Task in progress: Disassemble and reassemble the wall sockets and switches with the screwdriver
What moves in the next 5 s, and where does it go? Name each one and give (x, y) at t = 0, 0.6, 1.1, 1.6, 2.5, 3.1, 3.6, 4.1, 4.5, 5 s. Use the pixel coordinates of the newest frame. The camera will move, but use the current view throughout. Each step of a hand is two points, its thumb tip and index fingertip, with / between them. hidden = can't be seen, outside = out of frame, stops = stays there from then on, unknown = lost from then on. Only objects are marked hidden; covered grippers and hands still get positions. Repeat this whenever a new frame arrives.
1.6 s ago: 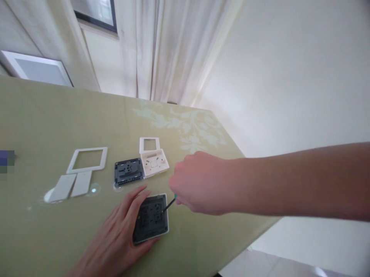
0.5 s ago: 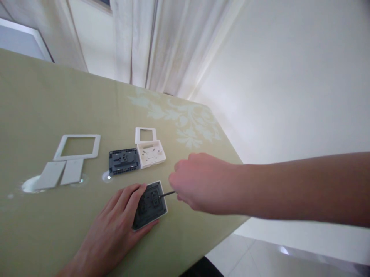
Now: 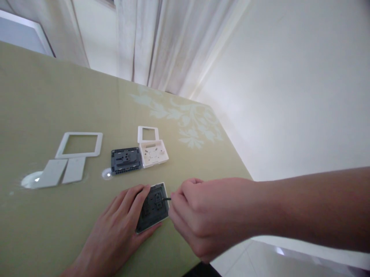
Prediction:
green-handled screwdriver: (169, 199) (168, 201) (181, 193) (185, 184) (189, 173) stops
white switch rocker: (51, 173) (51, 173) (51, 173) (51, 173) (51, 173) (46, 204) (150, 215) (157, 212) stops
left hand: (158, 218)/(151, 191) (158, 218)/(151, 192) (159, 218)/(152, 192) (157, 217)/(152, 192) (117, 184)/(116, 166) (56, 204)/(62, 183) (140, 228)/(148, 199) (156, 226)/(159, 204) (157, 223)/(162, 206) (155, 220)/(163, 199)
right hand: (180, 230)/(194, 224) (178, 207)/(185, 205) (188, 192)/(190, 190) unknown

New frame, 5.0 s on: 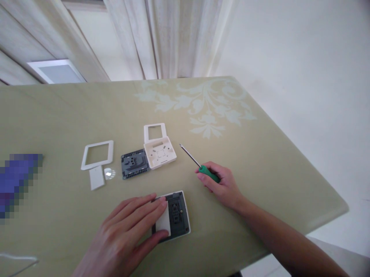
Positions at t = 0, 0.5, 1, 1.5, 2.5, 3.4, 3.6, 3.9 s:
white switch rocker: (97, 177) (97, 177) (97, 177) (97, 177) (175, 217) (178, 213) stops
left hand: (163, 228)/(169, 205) (159, 224)/(167, 205) (160, 222)/(165, 205) (117, 194)/(119, 174) (177, 224)/(180, 211) (183, 224)/(180, 201) (180, 219)/(181, 204) (179, 217)/(182, 205)

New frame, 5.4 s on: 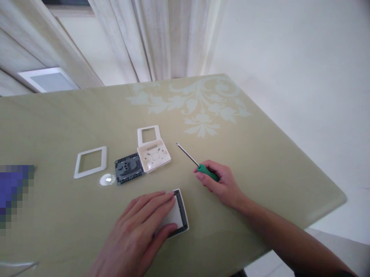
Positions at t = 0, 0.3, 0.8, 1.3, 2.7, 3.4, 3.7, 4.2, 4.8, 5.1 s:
green-handled screwdriver: (201, 168) (200, 168) (201, 166) (203, 166) (200, 166) (201, 169) (207, 167) (239, 167) (234, 158) (208, 160)
dark switch base in white box: (168, 215) (168, 217) (169, 216) (169, 217) (168, 220) (173, 217) (174, 219) (215, 159) (238, 143) (238, 143)
white switch rocker: hidden (160, 215) (160, 215) (161, 215) (161, 222) (166, 227) (168, 227) (205, 180) (236, 141) (236, 141)
white switch rocker: (175, 214) (174, 213) (174, 213) (175, 214) (174, 216) (176, 218) (179, 218) (214, 176) (244, 139) (244, 139)
thin white switch frame: (91, 162) (91, 162) (91, 162) (91, 162) (133, 208) (173, 219) (174, 219) (219, 155) (240, 141) (240, 141)
white socket back box: (154, 155) (154, 155) (154, 155) (154, 155) (154, 155) (154, 155) (154, 155) (154, 155) (155, 155) (165, 194)
left hand: (172, 220)/(177, 198) (170, 215)/(170, 193) (170, 215)/(171, 194) (170, 214)/(171, 195) (136, 219)/(137, 214) (175, 229)/(184, 194) (178, 227)/(180, 198) (226, 171)/(221, 155) (167, 171)/(170, 157) (166, 213)/(175, 207)
right hand: (196, 174)/(195, 175) (195, 174)/(195, 176) (196, 172)/(195, 174) (197, 171)/(196, 172) (195, 171)/(195, 172) (196, 174)/(196, 176) (203, 173)/(201, 175) (230, 172)/(232, 166) (231, 163)/(224, 156) (204, 165)/(200, 159)

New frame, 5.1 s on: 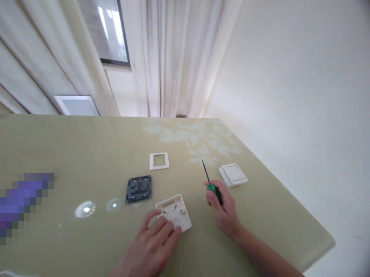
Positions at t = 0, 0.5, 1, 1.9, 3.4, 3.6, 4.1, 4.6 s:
green-handled screwdriver: (210, 186) (179, 147) (184, 177) (179, 197) (166, 217) (173, 206) (183, 184) (187, 180)
white socket back box: (173, 215) (176, 225) (176, 225) (160, 219) (162, 229) (168, 230) stops
dark socket module with white face: (139, 189) (139, 193) (168, 176) (176, 203) (166, 216) (166, 214) stops
wide-bordered white socket frame: (159, 161) (159, 161) (159, 161) (159, 161) (159, 161) (159, 161) (160, 172) (136, 162)
left hand: (173, 235)/(179, 233) (137, 192)/(139, 184) (169, 174)/(170, 167) (161, 192)/(163, 193) (157, 200)/(156, 203) (157, 186)/(157, 188) (155, 186)/(156, 185) (137, 170)/(133, 172)
right hand: (208, 190)/(203, 185) (174, 153)/(172, 148) (171, 202)/(168, 154) (180, 222)/(173, 193) (167, 231)/(164, 204) (169, 221)/(169, 196) (175, 192)/(176, 176) (180, 186)/(180, 172)

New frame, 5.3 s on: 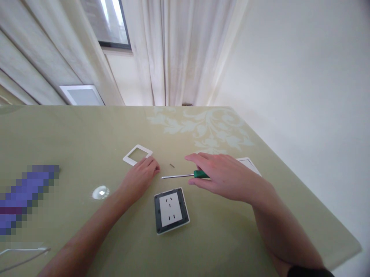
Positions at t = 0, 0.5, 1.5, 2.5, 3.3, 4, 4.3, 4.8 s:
green-handled screwdriver: (195, 175) (194, 174) (190, 177) stops
small metal screw: (158, 168) (155, 189) (158, 209) (160, 210) (160, 212) stops
left hand: (157, 169)/(157, 174) (156, 184)/(155, 192) (153, 208)/(161, 210) (159, 212)/(163, 211) (159, 212)/(161, 214) stops
right hand: (189, 180)/(188, 164) (189, 181)/(187, 165) (185, 183)/(185, 169) (184, 184)/(182, 169) stops

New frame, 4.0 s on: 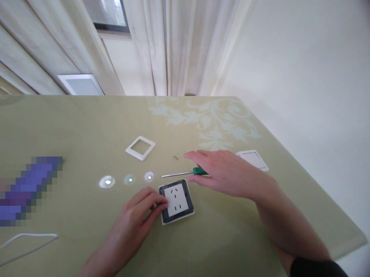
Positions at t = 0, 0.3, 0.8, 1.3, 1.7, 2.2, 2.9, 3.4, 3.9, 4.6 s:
green-handled screwdriver: (194, 171) (194, 171) (194, 172) (194, 172) (194, 172) (198, 155) (179, 171) (174, 190) (168, 210) (162, 206)
white socket back box: (178, 218) (178, 218) (178, 218) (178, 218) (178, 217) (177, 218) (177, 218) (176, 218) (169, 221) (174, 220)
left hand: (165, 204)/(167, 206) (164, 204)/(164, 206) (164, 204)/(165, 206) (162, 206)/(166, 198) (169, 216)/(170, 185) (171, 217)/(171, 185) (171, 217)/(171, 189) stops
right hand: (188, 177)/(186, 162) (188, 178)/(185, 161) (187, 178)/(185, 162) (188, 178)/(185, 161) (199, 175)/(185, 163) (191, 165)/(202, 143) (172, 185)/(169, 150) (167, 203)/(161, 181) (168, 224)/(146, 202) (166, 226)/(154, 197)

